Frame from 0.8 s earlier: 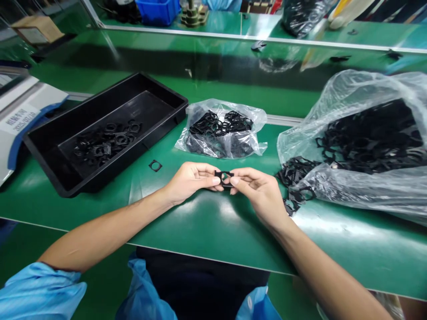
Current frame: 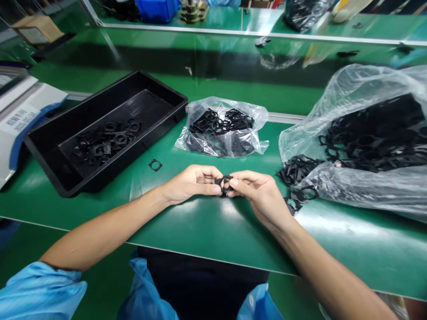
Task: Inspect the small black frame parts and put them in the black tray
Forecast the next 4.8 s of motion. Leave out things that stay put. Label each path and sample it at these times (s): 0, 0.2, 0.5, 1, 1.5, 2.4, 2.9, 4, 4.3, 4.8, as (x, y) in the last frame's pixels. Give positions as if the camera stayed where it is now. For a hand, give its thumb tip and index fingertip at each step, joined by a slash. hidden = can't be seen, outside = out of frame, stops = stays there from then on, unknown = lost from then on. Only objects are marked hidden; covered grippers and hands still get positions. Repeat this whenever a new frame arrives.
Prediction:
black square frame part: (224, 185) (224, 185) (225, 184) (225, 179) (224, 180) (219, 178) (125, 119) hidden hidden hidden
thin black ring frame: (155, 164) (155, 164) (155, 164) (155, 164) (155, 164) (155, 164) (155, 164) (189, 182) (213, 161) (207, 164)
black square frame part: hidden hidden hidden hidden hidden hidden hidden (285, 208) (231, 179) (220, 252)
left hand: (225, 192)/(222, 185) (224, 189)/(222, 183) (226, 187)/(224, 181) (225, 180)/(222, 175) (224, 178)/(219, 175) (223, 175)/(218, 170) (119, 119)/(114, 109) (187, 180)/(196, 179) (213, 158)/(218, 157) (205, 161)/(211, 160)
right hand: (228, 180)/(228, 181) (230, 180)/(229, 179) (229, 178)/(230, 178) (229, 177)/(230, 175) (226, 181)/(230, 177) (220, 192)/(220, 175) (223, 178)/(220, 176) (293, 207)/(287, 211) (242, 176)/(237, 178) (224, 245)/(225, 238)

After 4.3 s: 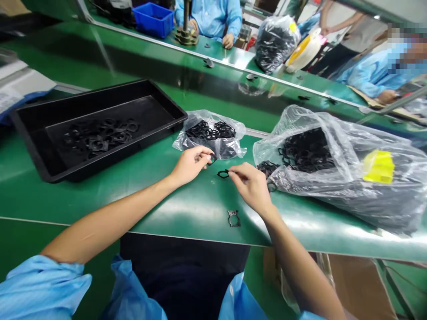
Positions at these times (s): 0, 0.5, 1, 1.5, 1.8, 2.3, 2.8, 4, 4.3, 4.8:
thin black ring frame: (210, 159) (204, 161) (206, 161) (208, 173) (217, 174) (217, 177) (214, 170) (214, 174) stops
black square frame part: (223, 173) (219, 223) (227, 171) (216, 174) (220, 174) (218, 177) (217, 171) (215, 175) stops
left hand: (211, 157)/(214, 156) (202, 159)/(206, 159) (205, 161)/(207, 159) (214, 166)/(211, 170) (219, 169)/(214, 172) (212, 172)/(211, 174) (211, 168)/(209, 168) (211, 170)/(209, 172) stops
right hand: (232, 171)/(228, 173) (223, 216)/(221, 215) (229, 168)/(234, 159) (224, 174)/(220, 176) (222, 179)/(219, 179) (221, 175)/(221, 177) (220, 171)/(222, 174) (218, 173)/(216, 175) stops

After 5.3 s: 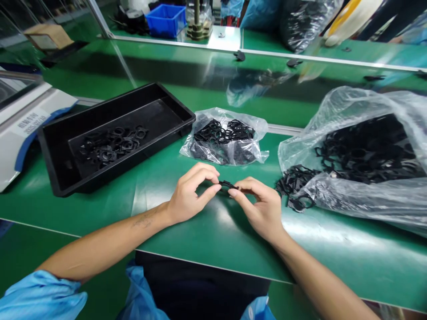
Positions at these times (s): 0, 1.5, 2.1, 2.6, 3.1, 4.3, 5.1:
thin black ring frame: (225, 186) (223, 191) (227, 188) (226, 190) (224, 186) (225, 192) (225, 198)
black square frame part: (227, 186) (226, 192) (229, 188) (227, 190) (226, 187) (227, 192) (227, 199)
left hand: (218, 184)/(216, 185) (216, 189)/(218, 188) (221, 187)/(219, 188) (221, 187)/(219, 188) (223, 184)/(218, 184) (225, 201)/(220, 193) (227, 205)/(219, 203)
right hand: (229, 188)/(232, 193) (232, 194)/(230, 189) (231, 192)/(231, 191) (232, 191)/(232, 192) (226, 188)/(227, 187) (227, 191)/(228, 189) (227, 198)/(228, 197)

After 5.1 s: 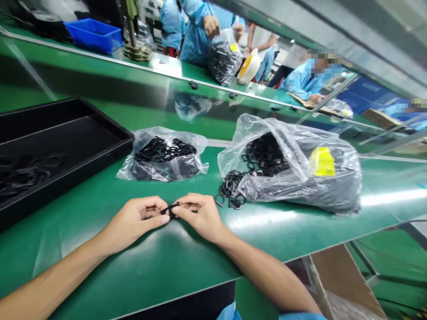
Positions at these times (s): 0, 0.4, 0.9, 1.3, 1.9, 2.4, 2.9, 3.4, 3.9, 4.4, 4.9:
thin black ring frame: (170, 211) (171, 209) (172, 208) (171, 211) (173, 208) (169, 209) (170, 207) (166, 201) (165, 200) (166, 199) (166, 205)
black square frame part: (172, 211) (173, 210) (174, 208) (173, 211) (175, 208) (170, 209) (172, 207) (168, 201) (166, 201) (168, 199) (168, 205)
left hand: (172, 217)/(165, 218) (171, 211)/(165, 214) (172, 212)/(169, 208) (170, 211)/(167, 205) (170, 211)/(165, 205) (168, 213)/(162, 206) (171, 211)/(168, 202) (166, 204)/(166, 199) (167, 203)/(166, 202) (167, 203)/(164, 196) (166, 210)/(167, 203)
right hand: (171, 210)/(174, 209) (172, 209)/(171, 208) (172, 206)/(173, 206) (168, 210)/(175, 208) (171, 204)/(176, 204) (170, 206)/(170, 204) (167, 208)/(169, 196) (168, 202)/(165, 202) (167, 202)/(167, 209) (168, 198)/(171, 210) (167, 199)/(171, 209)

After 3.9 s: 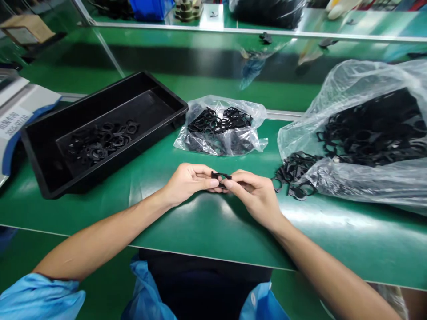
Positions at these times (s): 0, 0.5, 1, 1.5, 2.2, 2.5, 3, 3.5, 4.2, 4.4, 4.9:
left hand: (224, 182)/(220, 180) (223, 182)/(218, 174) (222, 188)/(220, 182) (226, 190)/(220, 190) (224, 188)/(219, 183) (224, 186)/(216, 184) (224, 192)/(221, 185) (223, 176)/(218, 174) (223, 178)/(219, 172) (222, 179)/(218, 175) (215, 181)/(212, 175)
right hand: (223, 181)/(222, 187) (225, 177)/(226, 189) (225, 178)/(226, 189) (223, 180)/(222, 192) (224, 178)/(223, 188) (224, 179)/(222, 189) (223, 180)/(222, 187) (225, 181)/(227, 180) (225, 177)/(227, 175) (223, 178)/(226, 177) (216, 183)/(218, 176)

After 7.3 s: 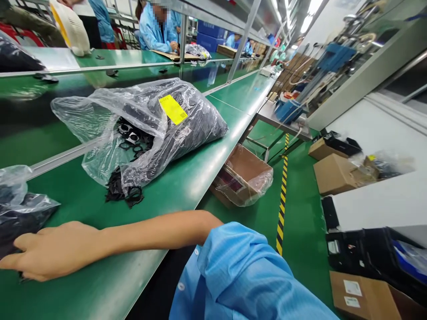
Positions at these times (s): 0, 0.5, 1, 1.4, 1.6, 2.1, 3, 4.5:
black square frame part: (22, 275) (24, 263) (37, 239) (39, 286) hidden hidden (0, 291) (11, 273)
handful of black frame parts: hidden hidden hidden hidden (126, 137) (144, 135) (93, 201) (93, 201)
right hand: (24, 254)/(12, 269) (26, 243)/(12, 266) (36, 233)/(18, 242) (30, 280)/(26, 286) (32, 286)/(25, 289) (41, 291)/(24, 304) (5, 285)/(2, 296) outside/(1, 264)

